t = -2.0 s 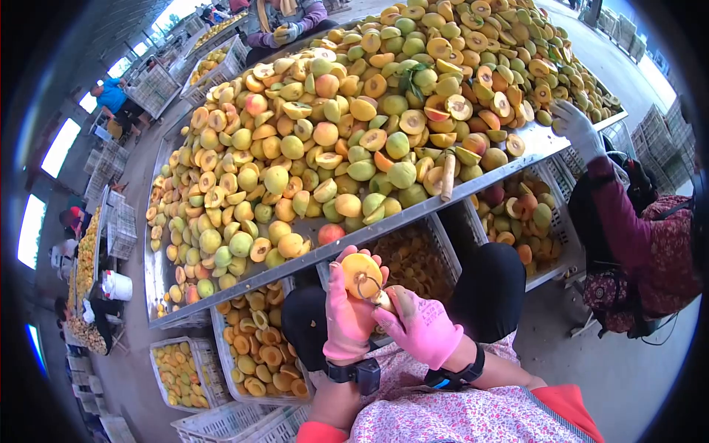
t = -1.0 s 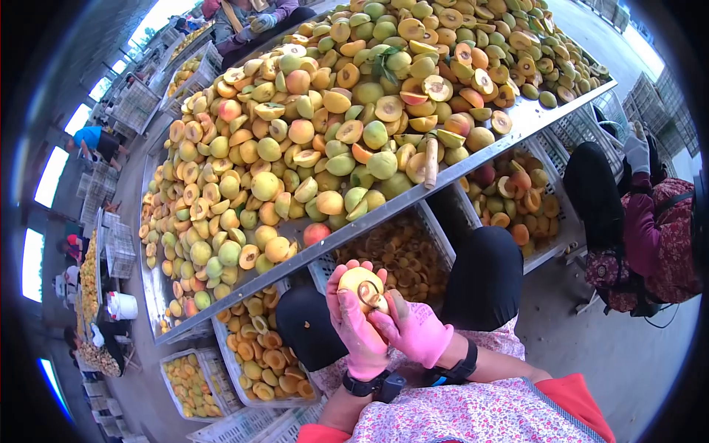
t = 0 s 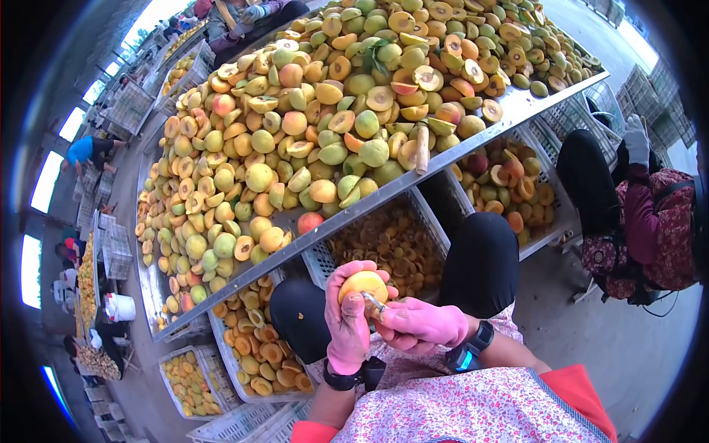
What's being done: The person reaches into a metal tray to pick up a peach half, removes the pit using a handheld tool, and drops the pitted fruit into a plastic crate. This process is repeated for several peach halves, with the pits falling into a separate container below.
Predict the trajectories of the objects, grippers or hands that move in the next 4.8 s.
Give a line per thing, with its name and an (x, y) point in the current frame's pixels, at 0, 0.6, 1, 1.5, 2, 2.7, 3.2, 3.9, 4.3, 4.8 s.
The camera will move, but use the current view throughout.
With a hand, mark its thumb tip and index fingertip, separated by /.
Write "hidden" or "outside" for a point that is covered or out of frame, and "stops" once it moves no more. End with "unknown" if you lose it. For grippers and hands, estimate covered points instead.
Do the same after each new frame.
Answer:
wood-handled pitting tool: (376, 303) (395, 309) (396, 345) (395, 330) (389, 311) (402, 286) (392, 276) (363, 286) (367, 296) (351, 311)
yellow peach half: (362, 290) (389, 294) (384, 329) (377, 305) (237, 322) hidden hidden hidden hidden hidden
yellow peach half: hidden hidden hidden hidden hidden hidden (257, 169) (346, 278) (352, 288) (332, 298)
left hand: (352, 300)/(357, 267) (375, 276)/(398, 274) (387, 314)/(401, 316) (338, 280)/(375, 286) (238, 323)/(232, 317) (253, 312)/(252, 309) (265, 174)/(255, 158) (310, 261)/(361, 261) (357, 301)/(331, 266) (302, 290)/(325, 285)
right hand: (383, 313)/(390, 336) (404, 311)/(410, 335) (402, 336)/(408, 358) (410, 317)/(413, 342) (396, 324)/(387, 300) (397, 294)/(410, 287) (390, 289)/(398, 277) (364, 301)/(372, 276) (366, 311)/(380, 297) (352, 324)/(360, 327)

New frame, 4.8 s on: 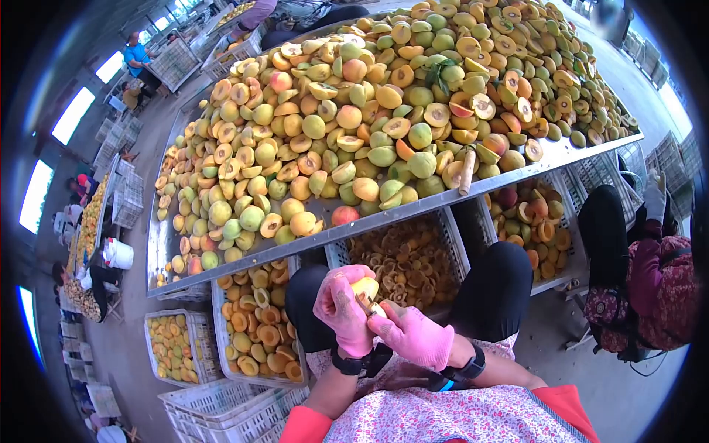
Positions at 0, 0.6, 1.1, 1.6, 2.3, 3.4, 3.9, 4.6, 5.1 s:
wood-handled pitting tool: (374, 309) (384, 325) (420, 293) (406, 304) (414, 296) (396, 300) (384, 318) stops
yellow peach half: (363, 291) (381, 308) (254, 328) (221, 283) hidden hidden hidden hidden hidden
yellow peach half: hidden hidden hidden hidden hidden (367, 288) (362, 314) (368, 317) (368, 311)
left hand: (336, 278)/(357, 278) (358, 274)/(385, 288) (232, 322)/(244, 314) (239, 282)/(230, 278) (254, 290)/(243, 293) (349, 271)/(376, 263) (332, 286)/(383, 297) (342, 290)/(388, 302) (340, 284)/(375, 297)
right hand: (373, 321)/(378, 325) (391, 326)/(390, 350) (414, 302)/(418, 282) (400, 317)/(405, 302) (406, 308)/(415, 296) (396, 318)/(404, 302) (382, 338)/(394, 320) (386, 336)/(398, 328) (383, 333)/(398, 326)

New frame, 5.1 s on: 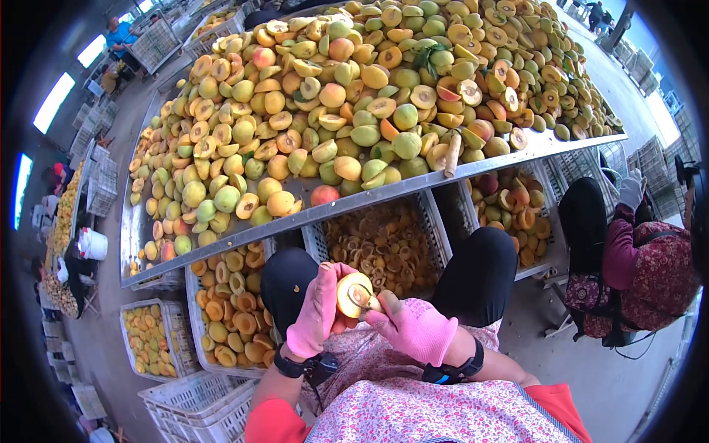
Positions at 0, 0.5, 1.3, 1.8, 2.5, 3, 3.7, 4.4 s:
wood-handled pitting tool: (370, 301) (360, 312) (363, 334) (365, 330) (417, 295) (356, 296) (371, 285) (394, 274)
yellow peach half: (353, 295) (347, 295) (354, 313) (345, 314) (366, 268) (330, 288) (211, 291) (207, 294)
left hand: (324, 265)/(360, 280) (320, 285)/(341, 278) (347, 283)/(367, 304) (323, 283)/(360, 302) (335, 243)/(376, 249) (321, 283)/(332, 269) (210, 291)/(197, 294) (213, 296)/(203, 297)
right hand: (369, 317)/(384, 310) (359, 327)/(360, 322) (366, 328)/(372, 350) (372, 322)/(372, 349) (430, 288)/(415, 314) (346, 314)/(346, 299) (361, 295)/(364, 295) (380, 289)/(383, 289)

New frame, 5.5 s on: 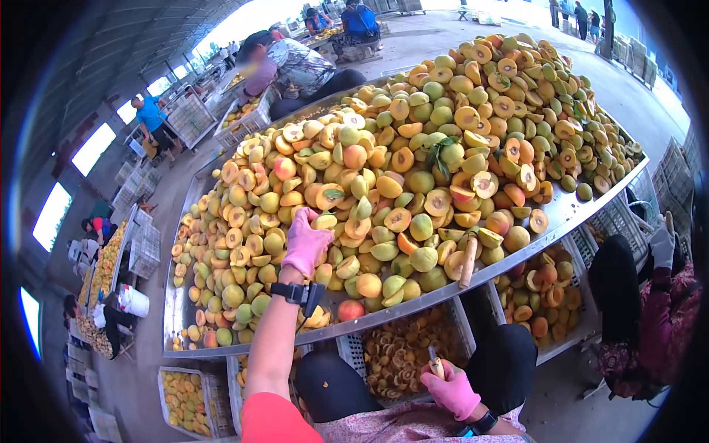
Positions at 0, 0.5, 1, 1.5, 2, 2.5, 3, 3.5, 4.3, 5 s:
wood-handled pitting tool: (436, 364) (389, 388) (398, 388) (397, 386) (389, 393) (386, 400) (384, 409) (385, 411) (425, 405) (382, 412)
yellow peach half: (302, 215) (369, 373) (388, 379) (386, 376) (375, 387) (373, 394) (378, 401) (379, 403) (371, 391) (281, 435)
left hand: (328, 233)/(317, 221) (346, 353)/(378, 357) (370, 364)/(391, 362) (380, 387)/(383, 355) (340, 375)/(373, 368) (340, 381)/(374, 377) (361, 379)/(388, 390) (382, 388)/(392, 400) (356, 365)/(384, 373) (285, 432)/(274, 428)
right hand: (423, 378)/(425, 374) (388, 405)/(397, 387) (392, 401)/(409, 393) (392, 396)/(399, 394) (385, 407)/(394, 388) (382, 413)/(390, 401) (385, 417)/(391, 428) (386, 418)/(393, 433) (431, 406)/(421, 414) (380, 427)/(385, 415)

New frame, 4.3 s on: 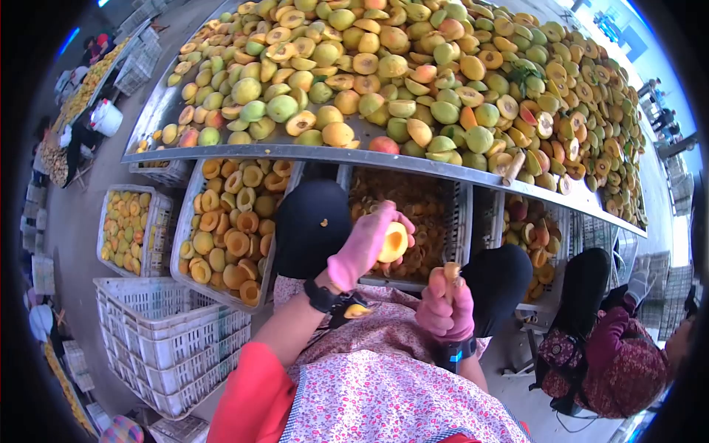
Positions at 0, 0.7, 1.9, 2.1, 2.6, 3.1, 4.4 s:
wood-handled pitting tool: (451, 279) (369, 281) (393, 270) (403, 269) (404, 264) (408, 265) (418, 254)
yellow peach half: (390, 241) (228, 282) hidden hidden hidden hidden hidden
left hand: (390, 200)/(412, 226) (234, 279)/(222, 271) (267, 197)/(264, 187) (268, 207)/(259, 196) (271, 197)/(264, 189) (266, 154)/(258, 147) (341, 87)/(332, 85)
right hand: (458, 281)/(441, 288) (359, 300)/(367, 287) (384, 284)/(387, 281) (393, 283)/(395, 281) (395, 278)/(397, 275) (398, 278)/(401, 274) (403, 267)/(409, 268)

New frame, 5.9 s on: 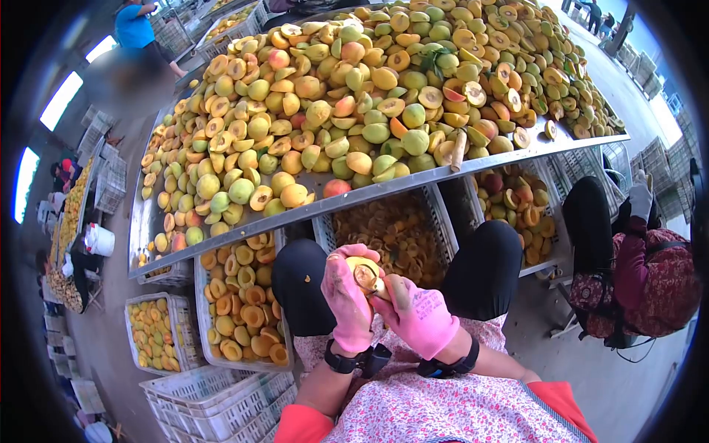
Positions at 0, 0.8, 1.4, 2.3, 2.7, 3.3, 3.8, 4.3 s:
wood-handled pitting tool: (378, 287) (379, 284) (376, 296) (392, 305) (406, 272) (395, 287) (398, 274) (404, 272)
yellow peach half: (363, 275) (368, 271) (375, 282) (381, 277) (278, 297) (217, 297) (211, 286) hidden
left hand: (327, 259)/(361, 253) (330, 258)/(365, 252) (346, 274)/(370, 263) (348, 253)/(389, 267) (277, 289)/(278, 274) (221, 296)/(212, 298) (213, 289)/(210, 289) (251, 201)/(259, 180)
right hand: (373, 303)/(385, 286) (374, 302)/(387, 289) (373, 313)/(385, 301) (406, 307)/(399, 329) (404, 289)/(405, 261) (394, 304)/(388, 279) (394, 287)/(399, 262) (398, 281)/(402, 268)

